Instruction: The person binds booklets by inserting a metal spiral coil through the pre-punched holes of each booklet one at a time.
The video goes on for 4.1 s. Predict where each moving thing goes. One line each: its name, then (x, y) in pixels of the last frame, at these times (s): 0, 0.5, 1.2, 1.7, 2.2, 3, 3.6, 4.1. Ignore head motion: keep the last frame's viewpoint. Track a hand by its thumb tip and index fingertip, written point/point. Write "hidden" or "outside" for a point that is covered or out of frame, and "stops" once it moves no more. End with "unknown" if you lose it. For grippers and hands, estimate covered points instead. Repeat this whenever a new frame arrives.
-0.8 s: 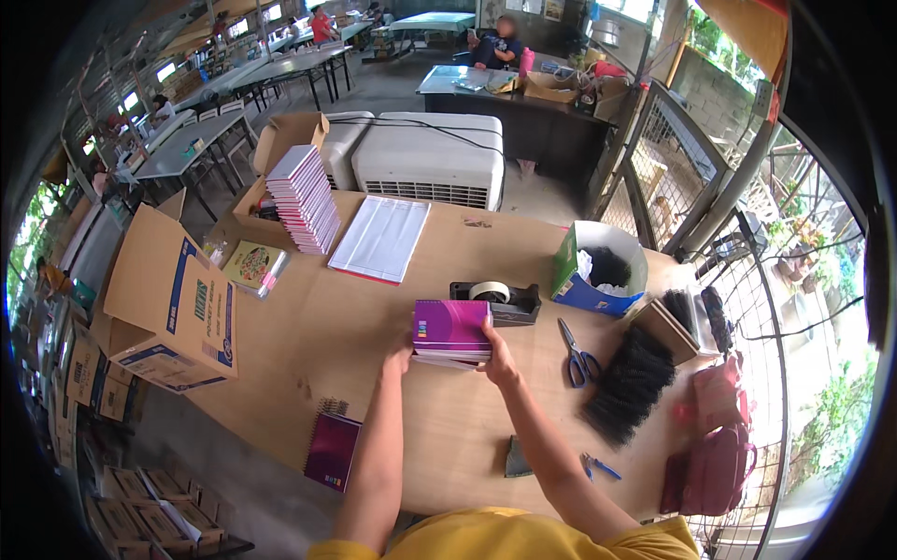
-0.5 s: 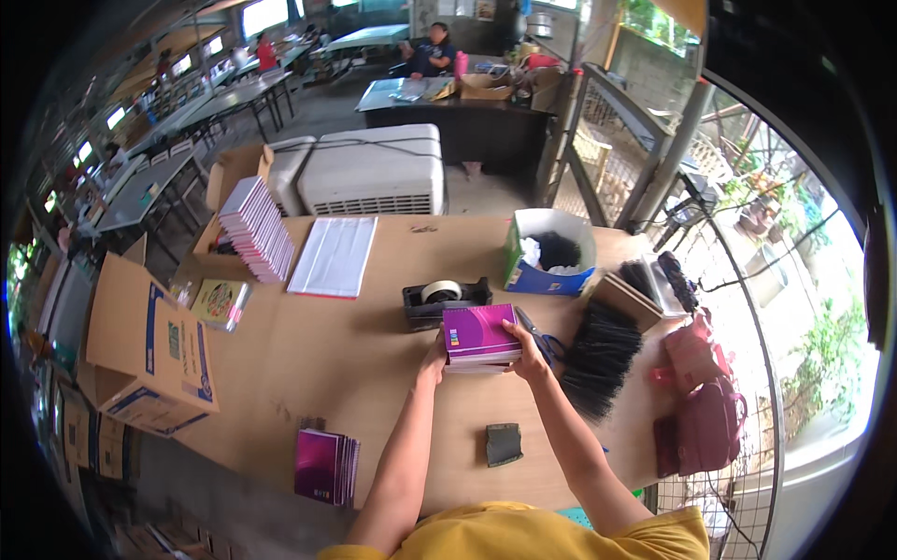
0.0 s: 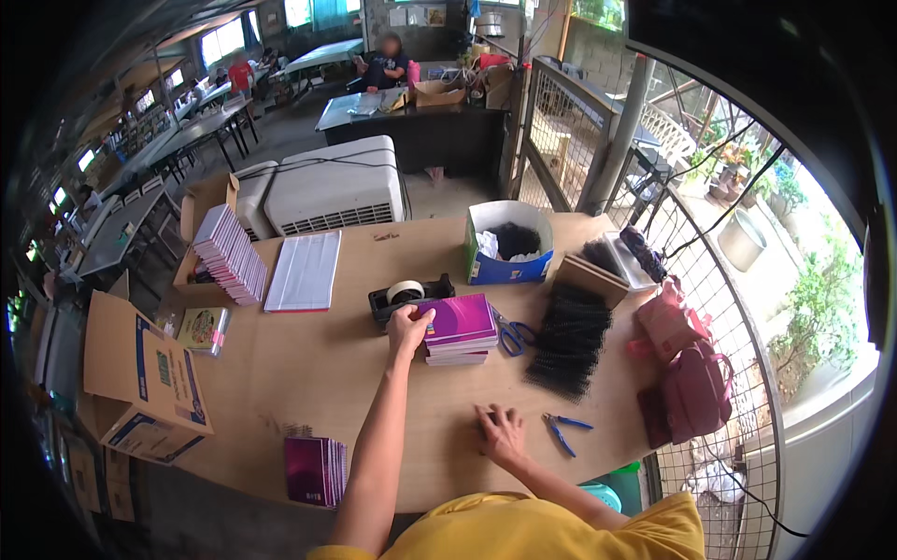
single purple booklet: (457, 318) (458, 396) (461, 414) (462, 418) (461, 419) (461, 418) (466, 418) (464, 436)
black metal spiral coil: hidden hidden hidden (528, 395) (525, 393) (511, 412) (519, 413) (517, 433)
dark green rubber pad: (499, 433) (529, 431) stops
left hand: (432, 309)/(421, 309) (428, 405)/(431, 385) (447, 414)/(446, 410) (458, 416)/(448, 412) (459, 417)/(448, 414) (459, 416)/(449, 413) (457, 418)/(450, 413) (464, 432)/(453, 428)
right hand: (481, 433)/(485, 404) (467, 401)/(469, 387) (540, 384)/(543, 381) (541, 382)/(540, 375) (519, 392)/(510, 387) (500, 415)/(493, 412) (498, 419)/(497, 411) (501, 440)/(501, 432)

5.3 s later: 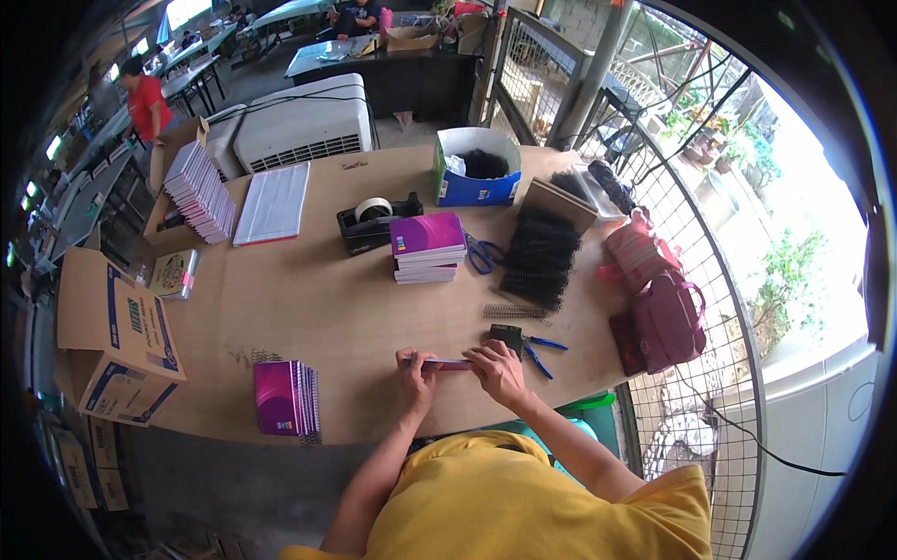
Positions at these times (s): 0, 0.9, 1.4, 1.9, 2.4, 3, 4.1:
dark green rubber pad: (505, 337) (497, 333) (465, 359) (474, 353) (492, 316) (506, 325) (506, 325)
right hand: (467, 368)/(469, 354) (495, 357)/(483, 340) (470, 355)/(461, 348) (488, 347)/(471, 347) (485, 335)/(478, 322) (465, 360)/(463, 351) (528, 342)/(488, 316)

